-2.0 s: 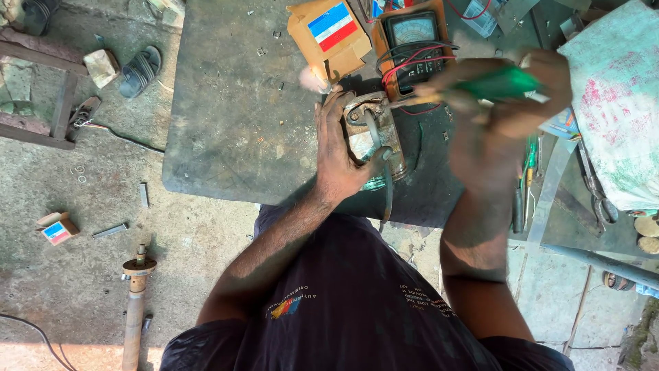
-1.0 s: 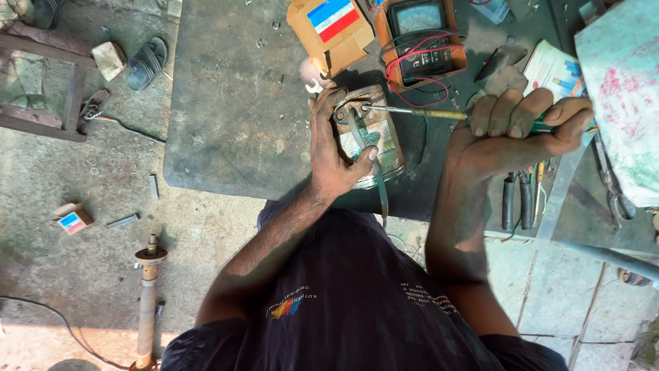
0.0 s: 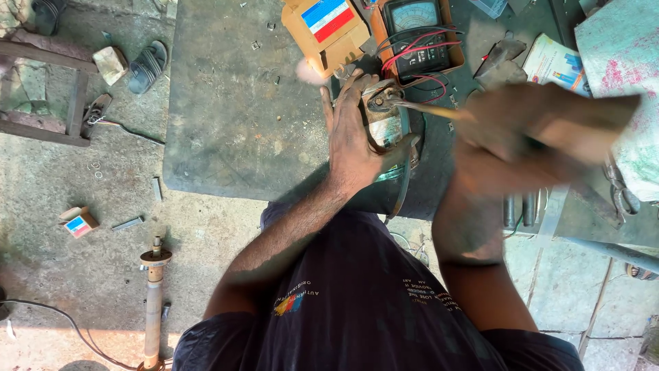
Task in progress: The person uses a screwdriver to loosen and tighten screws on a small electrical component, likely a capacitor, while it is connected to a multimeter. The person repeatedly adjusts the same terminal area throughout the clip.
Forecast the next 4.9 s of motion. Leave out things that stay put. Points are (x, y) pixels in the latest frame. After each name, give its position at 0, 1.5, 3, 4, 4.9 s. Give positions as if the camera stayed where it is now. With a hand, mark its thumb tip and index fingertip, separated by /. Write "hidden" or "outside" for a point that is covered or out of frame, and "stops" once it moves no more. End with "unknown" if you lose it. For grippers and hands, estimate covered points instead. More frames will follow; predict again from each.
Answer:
long green-handled screwdriver: (463, 116) (471, 149) (470, 77) (462, 69) (489, 16)
metal pump motor housing with cable: (387, 126) (390, 124) (410, 119) (392, 121) (390, 121)
left hand: (416, 142)/(370, 79) (420, 138)/(376, 75) (416, 114)/(381, 73) (423, 139)/(369, 74) (423, 143)/(366, 76)
right hand: (591, 167)/(547, 148) (567, 228)/(519, 200) (577, 65)/(535, 69) (619, 31)/(555, 37) outside

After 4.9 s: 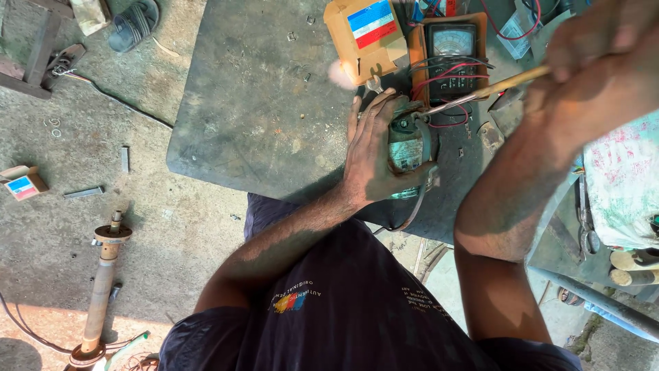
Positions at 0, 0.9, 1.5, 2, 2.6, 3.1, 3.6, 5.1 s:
long green-handled screwdriver: (535, 73) (477, 78) (511, 80) (499, 111) (487, 142) (494, 126) (481, 154) (503, 178)
metal pump motor housing with cable: (408, 147) (408, 149) (406, 149) (410, 151) (412, 149) (426, 150) (431, 152) (426, 144)
left hand: (434, 173)/(396, 99) (428, 174)/(395, 98) (426, 171)/(396, 96) (430, 171)/(401, 96) (437, 169)/(407, 97) (452, 170)/(430, 104) (456, 173)/(435, 116) (450, 164)/(421, 83)
right hand: outside (628, 4)/outside outside (619, 101)/(617, 75) (586, 184)/(571, 171) (585, 127)/(544, 144) (555, 178)/(525, 176) (621, 283)/(582, 248)

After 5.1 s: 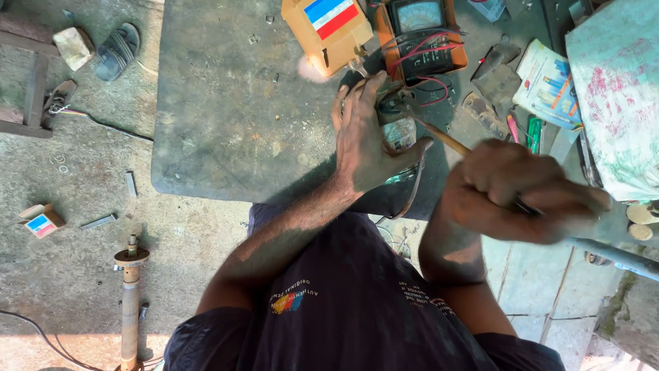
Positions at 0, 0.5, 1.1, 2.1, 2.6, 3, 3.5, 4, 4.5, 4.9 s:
long green-handled screwdriver: (468, 155) (499, 168) (469, 141) (495, 150) (460, 135) (460, 138) (497, 160) (462, 146) (458, 144) (457, 144)
right hand: (594, 242)/(553, 212) (616, 252)/(573, 219) (600, 207)/(556, 182) (592, 194)/(558, 180) (578, 185)/(542, 175) (590, 191)/(546, 178) (602, 240)/(559, 205) (576, 221)/(551, 210) (554, 200)/(524, 183) (562, 201)/(532, 184)

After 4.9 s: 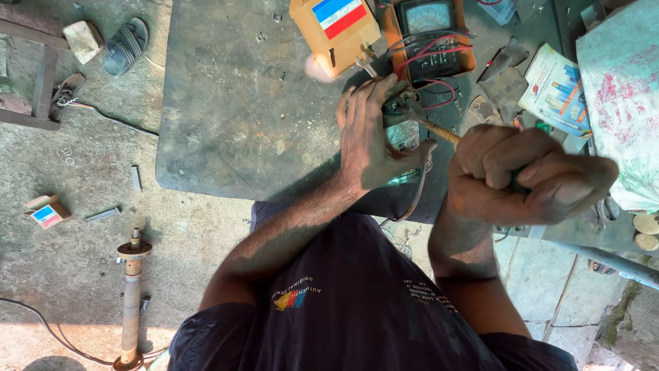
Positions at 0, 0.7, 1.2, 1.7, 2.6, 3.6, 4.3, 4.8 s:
long green-handled screwdriver: (458, 141) (464, 153) (439, 179) (492, 178) (451, 119) (441, 95) (555, 148) (488, 174)
metal pump motor housing with cable: (404, 133) (404, 129) (405, 143) (404, 133) (400, 131) (407, 134) (400, 135) (392, 140)
left hand: (433, 148)/(389, 78) (433, 144)/(396, 81) (436, 154)/(396, 91) (432, 147)/(397, 80) (429, 140)/(392, 73) (431, 145)/(395, 77) (418, 155)/(388, 87) (397, 175)/(387, 105)
right hand: (562, 199)/(533, 182) (560, 215)/(518, 203) (493, 270)/(473, 238) (599, 272)/(565, 240) (603, 132)/(538, 142) (526, 108)/(507, 111) (587, 182)/(608, 180) (481, 190)/(484, 179)

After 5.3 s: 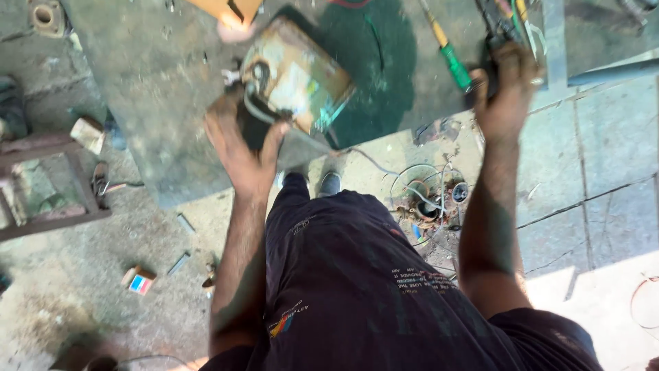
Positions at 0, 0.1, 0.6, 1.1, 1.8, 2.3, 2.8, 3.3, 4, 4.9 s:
metal pump motor housing with cable: (297, 77) (305, 79) (328, 88) (357, 90) (228, 124) stops
black-handled pliers: (499, 36) (512, 57) (490, 163) (337, 147) (172, 155) stops
left hand: (294, 125)/(243, 95) (302, 120)/(252, 87) (289, 117)/(285, 82) (298, 117)/(299, 99) (189, 348)/(200, 307) (111, 369)/(114, 305) (99, 282)/(146, 227) (88, 270)/(84, 262) (65, 207)/(59, 204) (34, 147)/(39, 142)
right hand: (467, 74)/(487, 58) (490, 74)/(512, 62) (486, 159)/(481, 152) (339, 211)/(347, 181) (330, 253)/(322, 238) (223, 342)/(195, 328) (144, 280)/(111, 251) (211, 204)/(217, 182) (171, 200)/(181, 191) (82, 216)/(95, 213)

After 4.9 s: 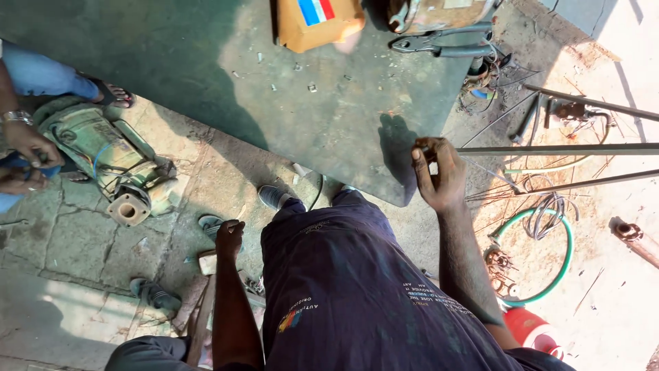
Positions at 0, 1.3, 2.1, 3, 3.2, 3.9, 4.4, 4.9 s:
small open-ended wrench: (398, 19) (398, 19) (329, 43) (258, 16) stops
left hand: (247, 212)/(240, 211) (289, 196)/(279, 198) (281, 203)/(272, 205) (279, 203)/(271, 204) (279, 195)/(270, 197) (334, 109)/(330, 79) unknown
right hand: (418, 149)/(420, 141) (459, 87)/(469, 77) (343, 67)/(334, 62) (455, 56)/(457, 52) (450, 79)/(461, 66) (454, 112)/(453, 117) (460, 114)/(457, 116) (460, 119)/(456, 122)

